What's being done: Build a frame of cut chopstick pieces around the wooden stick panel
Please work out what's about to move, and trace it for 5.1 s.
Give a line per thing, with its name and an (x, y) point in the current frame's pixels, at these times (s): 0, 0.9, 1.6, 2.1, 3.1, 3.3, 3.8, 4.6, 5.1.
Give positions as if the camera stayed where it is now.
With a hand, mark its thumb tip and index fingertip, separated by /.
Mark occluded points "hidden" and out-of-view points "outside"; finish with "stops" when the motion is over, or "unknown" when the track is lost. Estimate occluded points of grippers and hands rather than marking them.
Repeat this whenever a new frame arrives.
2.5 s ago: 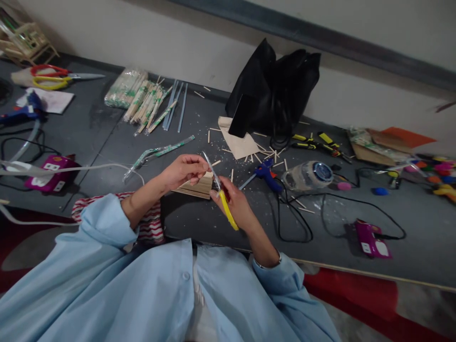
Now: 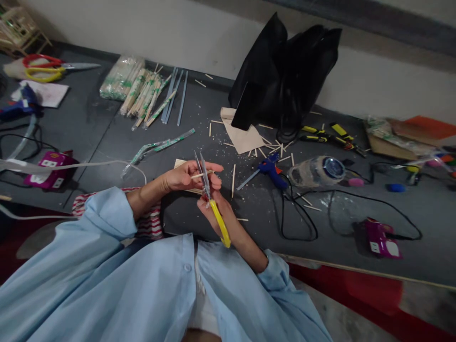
yellow and red scissors: (212, 202) (212, 204) (213, 202) (213, 197) (217, 187) (236, 188) (249, 194) stops
short chopstick piece: (197, 176) (197, 178) (198, 177) (203, 171) hidden hidden (207, 166) (205, 168) (211, 168)
left hand: (188, 181)/(218, 169) (187, 184)/(217, 172) (190, 182)/(219, 170) (198, 171)/(220, 167) (210, 167)/(220, 160) (209, 161)/(217, 160) (208, 153)/(209, 164) (208, 157)/(215, 161) (216, 164)/(220, 163)
right hand: (200, 201)/(198, 195) (196, 203)/(196, 197) (201, 203)/(205, 207) (201, 198)/(204, 200) (201, 188)/(209, 192) (220, 186)/(221, 186) (248, 200)/(255, 185) (211, 170)/(211, 175) (209, 172)/(211, 178)

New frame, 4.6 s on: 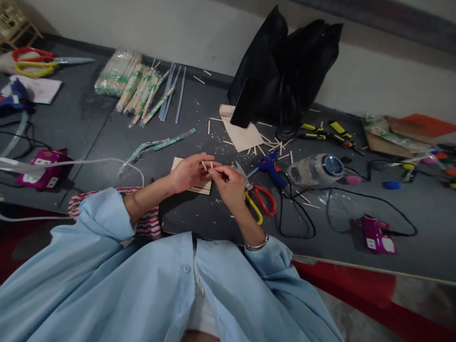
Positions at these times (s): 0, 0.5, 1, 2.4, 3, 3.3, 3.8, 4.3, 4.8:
short chopstick piece: (204, 166) (211, 167) (213, 168) (212, 163) (206, 158) (202, 150) (200, 148) (210, 168) (212, 168)
short chopstick piece: (228, 143) (228, 143) (228, 143) (228, 143) (228, 143) (228, 143) (225, 144) (213, 178) (215, 170)
left hand: (207, 155)/(214, 159) (215, 162)/(219, 162) (217, 164)/(217, 165) (217, 167)/(218, 165) (215, 160)/(211, 163) (209, 151)/(206, 153) (207, 148)/(205, 150) (218, 175)/(213, 178) (217, 174)/(214, 175)
right hand: (211, 169)/(210, 174) (208, 170)/(211, 176) (210, 170)/(212, 175) (212, 172)/(211, 173) (213, 169)/(213, 172) (232, 157)/(231, 158) (231, 148)/(227, 149) (218, 174)/(217, 161) (214, 173)/(216, 159)

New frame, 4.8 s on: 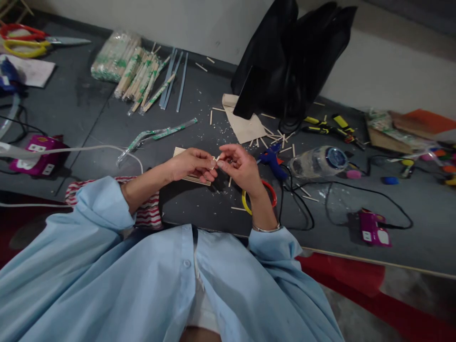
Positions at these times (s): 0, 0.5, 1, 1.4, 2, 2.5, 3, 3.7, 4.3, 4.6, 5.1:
yellow and red scissors: (255, 190) (255, 190) (255, 190) (255, 190) (255, 190) (255, 190) (255, 190) (255, 190) (252, 184) (250, 184) (245, 181)
short chopstick piece: (214, 159) (214, 152) (215, 154) (221, 165) (228, 162) (222, 168) (219, 164) (218, 162) (217, 157) stops
short chopstick piece: hidden hidden hidden (215, 163) (225, 179) (236, 205) stops
short chopstick piece: (217, 160) (215, 150) (217, 151) hidden hidden hidden hidden hidden (219, 154) stops
left hand: (219, 164)/(216, 166) (217, 154)/(214, 156) (220, 156)/(214, 157) (225, 166)/(222, 168) (228, 175)/(226, 177) (225, 165)/(224, 171) (226, 166)/(223, 172) (225, 165)/(221, 170) (222, 161)/(218, 166) stops
right hand: (217, 163)/(219, 150) (212, 163)/(217, 140) (212, 164)/(217, 142) (224, 153)/(220, 157) (230, 154)/(231, 157) (223, 159)/(224, 162) (219, 160)/(222, 162) (218, 157)/(219, 161) (260, 194)/(267, 182) (253, 197)/(256, 180) (241, 184)/(238, 157)

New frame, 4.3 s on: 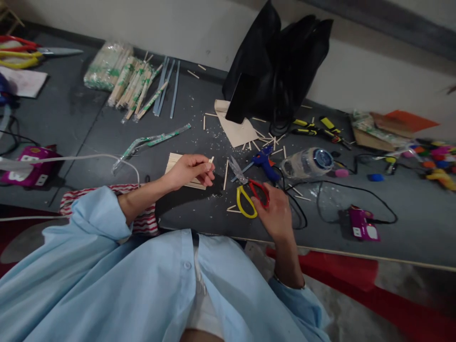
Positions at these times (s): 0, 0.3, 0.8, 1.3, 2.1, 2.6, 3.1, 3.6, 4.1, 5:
yellow and red scissors: (247, 186) (244, 186) (238, 184) (226, 182) (223, 183) (224, 182) (222, 184) (223, 185) (223, 186) (226, 190)
left hand: (216, 165)/(212, 170) (216, 164)/(212, 169) (215, 164)/(210, 172) (205, 169)/(207, 172) (205, 167)/(204, 171) (205, 169)/(205, 171) (209, 164)/(205, 171) (210, 164)/(209, 171) (210, 166)/(209, 173) (218, 167)/(209, 178)
right hand: (255, 195)/(260, 184) (248, 198)/(250, 181) (235, 186)/(231, 161) (228, 186)/(220, 166) (225, 185)/(218, 167) (225, 180)/(216, 171) (216, 178)/(215, 177) (215, 182)/(214, 181) (216, 184)/(217, 182) (218, 188)/(211, 182)

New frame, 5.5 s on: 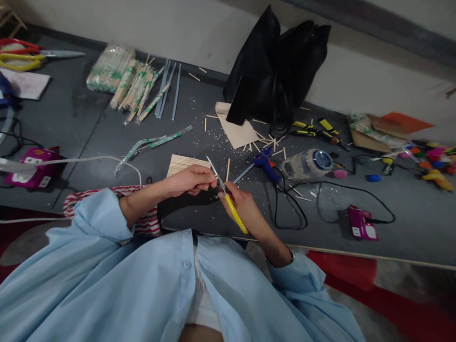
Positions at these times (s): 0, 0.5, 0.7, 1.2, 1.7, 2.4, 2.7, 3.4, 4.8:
yellow and red scissors: (227, 196) (266, 166) (248, 143) (204, 120) (221, 151) (221, 160) (222, 160) (221, 161) (229, 183)
longer chopstick piece: (205, 124) (205, 124) (205, 124) (207, 134) (209, 145) (209, 149) (210, 150) (206, 149) (212, 150)
left hand: (220, 176)/(213, 185) (187, 146)/(188, 148) (187, 148)/(185, 153) (190, 134)/(192, 138) (210, 150)/(209, 153) (210, 156)/(213, 157) (211, 158)/(213, 160) stops
right hand: (221, 194)/(220, 193) (256, 167)/(260, 160) (240, 147)/(243, 138) (208, 125)/(205, 117) (203, 153)/(209, 145) (203, 166)/(217, 149) (204, 166)/(216, 150) (205, 167)/(216, 150) (215, 187)/(221, 175)

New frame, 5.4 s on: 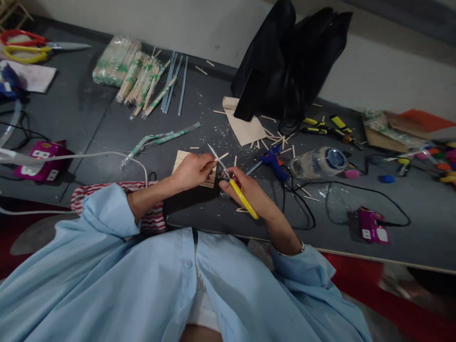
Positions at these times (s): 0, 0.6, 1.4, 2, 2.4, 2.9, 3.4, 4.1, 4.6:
yellow and red scissors: (232, 181) (236, 191) (234, 190) (234, 192) (233, 192) (233, 193) (233, 193) (238, 196) (255, 192)
short chopstick piece: (215, 161) (219, 171) (218, 168) hidden hidden hidden hidden (206, 143) (217, 162)
longer chopstick piece: (222, 157) (225, 168) (226, 165) (226, 168) (226, 168) (226, 169) (228, 169) (210, 139) (223, 160)
left hand: (214, 165)/(214, 172) (220, 172)/(215, 181) (220, 169)/(218, 173) (221, 172)/(215, 177) (220, 172)/(215, 179) (221, 173)/(214, 180) (223, 173)/(215, 181) (207, 143)/(204, 154) (216, 163)/(213, 168)
right hand: (218, 183)/(223, 178) (224, 189)/(229, 191) (221, 188)/(225, 189) (224, 189)/(224, 189) (223, 191)/(224, 190) (224, 192)/(225, 191) (226, 193)/(224, 189) (231, 195)/(230, 182) (261, 174)/(264, 160)

